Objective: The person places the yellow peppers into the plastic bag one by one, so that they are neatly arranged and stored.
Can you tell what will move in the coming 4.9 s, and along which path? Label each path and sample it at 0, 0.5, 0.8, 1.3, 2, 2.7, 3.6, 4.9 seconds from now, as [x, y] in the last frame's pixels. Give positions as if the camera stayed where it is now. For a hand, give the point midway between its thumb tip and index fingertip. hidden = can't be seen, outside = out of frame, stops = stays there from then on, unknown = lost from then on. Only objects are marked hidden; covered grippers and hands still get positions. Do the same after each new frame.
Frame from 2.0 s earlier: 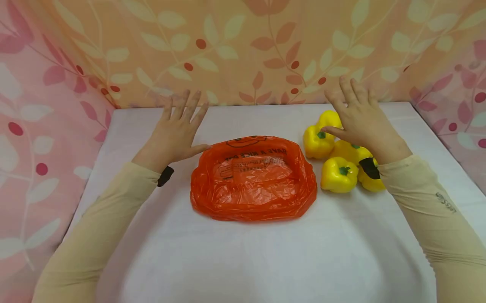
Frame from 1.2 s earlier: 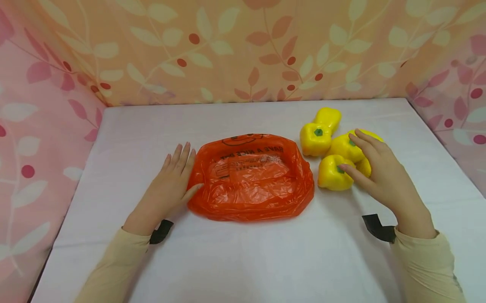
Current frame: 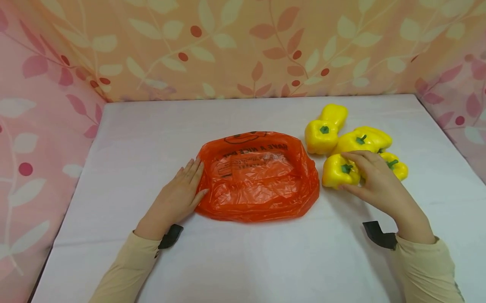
yellow bell pepper: [340, 172] [337, 172] [340, 170] [334, 161] [315, 155] [294, 149] [265, 149] [230, 158]
right hand: [342, 173] [339, 172] [343, 170] [338, 163] [319, 156] [295, 151] [265, 149] [229, 156]

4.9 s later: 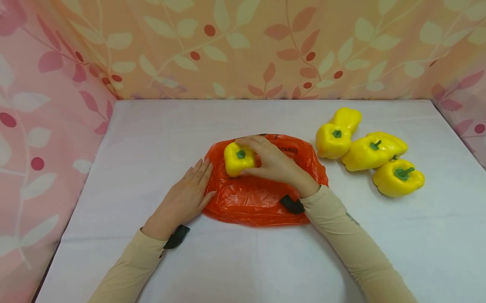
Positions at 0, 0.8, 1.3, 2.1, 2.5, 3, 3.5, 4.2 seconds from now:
yellow bell pepper: [239, 159] [238, 158] [234, 156] [224, 160] [224, 158] [225, 158] stops

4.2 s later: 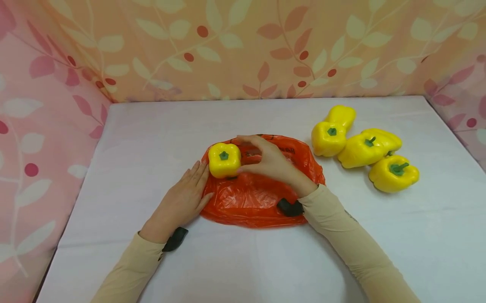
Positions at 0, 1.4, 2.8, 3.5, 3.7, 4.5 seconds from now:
right hand: [235, 154] [295, 150] [362, 170] [395, 166] [407, 165] [423, 162]

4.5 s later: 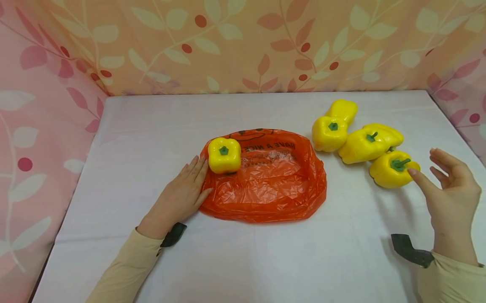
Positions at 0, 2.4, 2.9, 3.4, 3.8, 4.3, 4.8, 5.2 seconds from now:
yellow bell pepper with a long stem: [393, 170] [394, 170] [397, 170] [398, 168] [401, 166] [398, 162] [383, 155] [365, 149]
right hand: [426, 159] [404, 166] [405, 165] [409, 163] [413, 161] [409, 158] [391, 150] [371, 146]

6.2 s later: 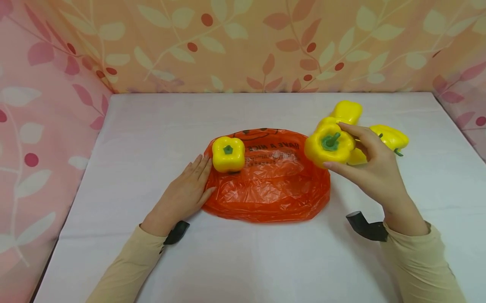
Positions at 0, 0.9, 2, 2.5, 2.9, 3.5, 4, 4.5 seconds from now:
yellow bell pepper with a long stem: [329, 146] [288, 147] [261, 157] [262, 158] [261, 155] [259, 152] stops
right hand: [331, 145] [288, 147] [260, 156] [263, 156] [266, 153] [265, 150] stops

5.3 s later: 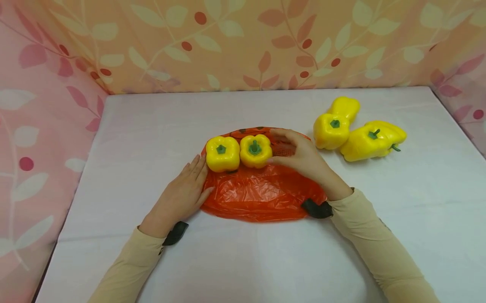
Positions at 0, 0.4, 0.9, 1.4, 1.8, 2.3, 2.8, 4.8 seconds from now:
right hand: [269, 145] [281, 142] [299, 140] [325, 138] [356, 129] [394, 118] [413, 117] [393, 141]

